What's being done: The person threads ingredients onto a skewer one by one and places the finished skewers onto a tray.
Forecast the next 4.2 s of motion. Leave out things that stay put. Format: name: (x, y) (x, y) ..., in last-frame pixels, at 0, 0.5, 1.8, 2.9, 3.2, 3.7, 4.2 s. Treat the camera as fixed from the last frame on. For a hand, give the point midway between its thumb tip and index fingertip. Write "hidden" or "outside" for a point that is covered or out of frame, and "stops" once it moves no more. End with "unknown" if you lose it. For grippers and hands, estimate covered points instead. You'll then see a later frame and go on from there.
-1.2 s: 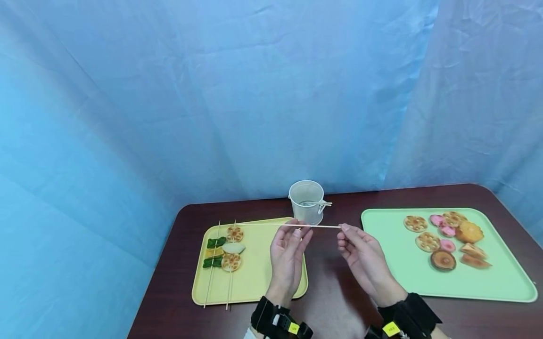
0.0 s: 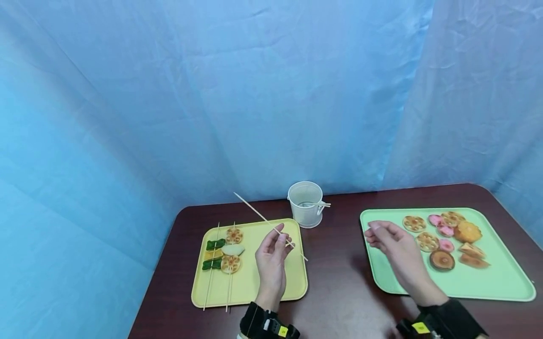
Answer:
wooden skewer: (271, 225) (265, 219) (283, 235) (310, 243) (319, 251) (331, 261) (334, 260)
brown shiitake mushroom: (442, 261) (442, 261) (437, 259) (411, 232) (397, 227) (377, 223) (366, 223)
left hand: (285, 229) (281, 231) (286, 241) (303, 255) (314, 262) (327, 270) (327, 272)
right hand: (371, 225) (425, 226) (434, 257) (413, 224) (400, 220) (380, 217) (369, 216)

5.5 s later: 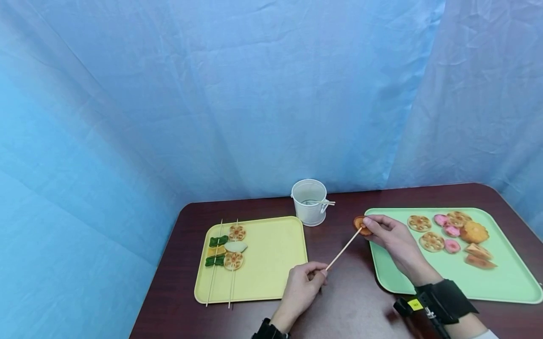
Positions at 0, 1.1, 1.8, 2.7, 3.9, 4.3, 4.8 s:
wooden skewer: (337, 258) (341, 245) (341, 245) (337, 246) stops
brown shiitake mushroom: (364, 226) (342, 242) (340, 248) (335, 250) stops
lotus root slice: (432, 242) (432, 242) (432, 242) (432, 242) (430, 241) (428, 243) (417, 242)
left hand: (329, 270) (337, 258) (337, 259) (333, 260) stops
right hand: (366, 219) (342, 237) (348, 238) (428, 224) (427, 240) (421, 241) (412, 238)

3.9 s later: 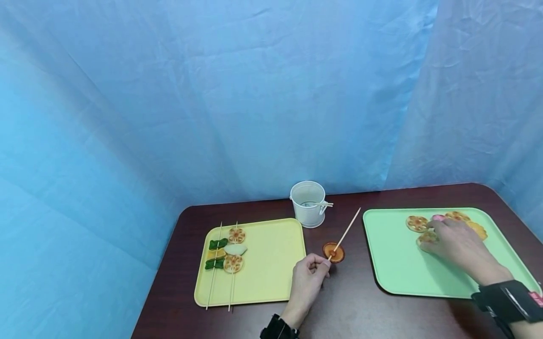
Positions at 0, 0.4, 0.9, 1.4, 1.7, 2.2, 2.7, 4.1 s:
wooden skewer: (336, 249) (336, 249) (336, 250) (338, 252) (338, 258) (342, 260) stops
brown shiitake mushroom: (333, 252) (334, 254) (333, 254) (337, 256) (339, 257) (341, 260) stops
lotus root slice: (428, 241) (426, 243) (415, 242) (397, 235) (388, 229) (384, 220) (385, 213) (365, 225)
left hand: (331, 263) (330, 264) (331, 264) (333, 266) (335, 268) (338, 271) stops
right hand: (426, 240) (420, 242) (410, 239) (398, 231) (391, 224) (389, 215) (390, 210) (371, 219)

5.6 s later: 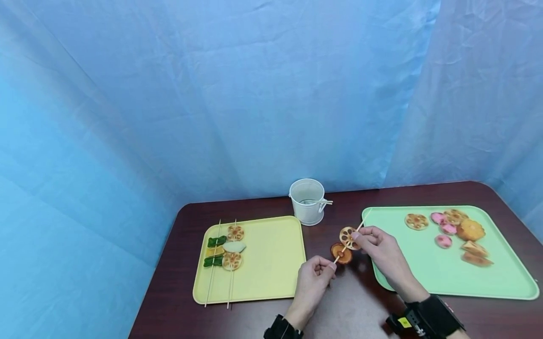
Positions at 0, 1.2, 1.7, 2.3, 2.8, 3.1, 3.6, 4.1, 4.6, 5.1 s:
lotus root slice: (417, 221) (417, 221) (416, 221) (415, 221) (417, 222) (416, 222) (407, 220) (390, 216) (385, 206) (380, 204)
right hand: (355, 233) (406, 206) (410, 217) (413, 218) (412, 222) (411, 222) (403, 216) (389, 209) (385, 200) (381, 199)

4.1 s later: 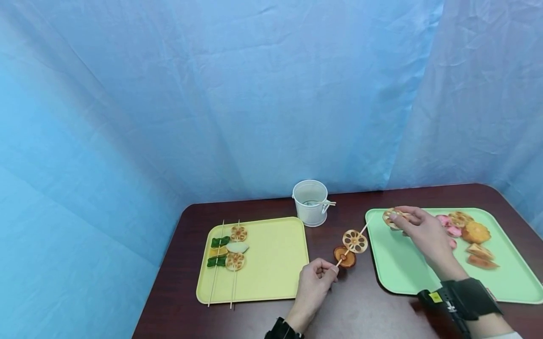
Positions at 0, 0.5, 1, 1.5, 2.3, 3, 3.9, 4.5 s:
wooden skewer: (343, 258) (347, 256) (346, 251) (348, 251) (347, 252) (345, 251) (345, 251) (332, 245)
brown shiitake mushroom: (344, 257) (345, 258) (345, 258) (345, 258) (345, 256) (343, 256) (342, 258) (328, 254)
lotus root slice: (355, 241) (356, 243) (356, 243) (356, 244) (356, 241) (353, 242) (350, 246) (336, 242)
lotus root slice: (395, 218) (389, 208) (384, 207) (383, 209) (369, 221) (364, 226) (364, 229) (347, 227)
left hand: (339, 269) (340, 270) (340, 271) (341, 271) (340, 269) (338, 268) (334, 266) (321, 266)
right hand: (394, 212) (390, 203) (385, 201) (383, 202) (372, 213) (367, 221) (365, 223) (372, 216)

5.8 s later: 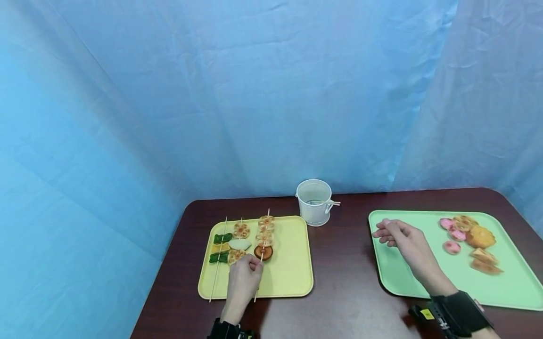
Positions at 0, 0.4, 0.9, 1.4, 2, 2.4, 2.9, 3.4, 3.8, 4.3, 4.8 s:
wooden skewer: hidden hidden hidden hidden hidden hidden hidden (325, 202) (334, 198) (361, 186) (328, 213)
left hand: (263, 264) (258, 264) (260, 262) (266, 248) (307, 238) (312, 242) (309, 244) (307, 245) (311, 243) (308, 232) (314, 224)
right hand: (381, 223) (379, 224) (379, 224) (381, 225) (369, 230) (352, 215) (338, 205) (348, 202) (365, 192) (415, 194) (387, 220)

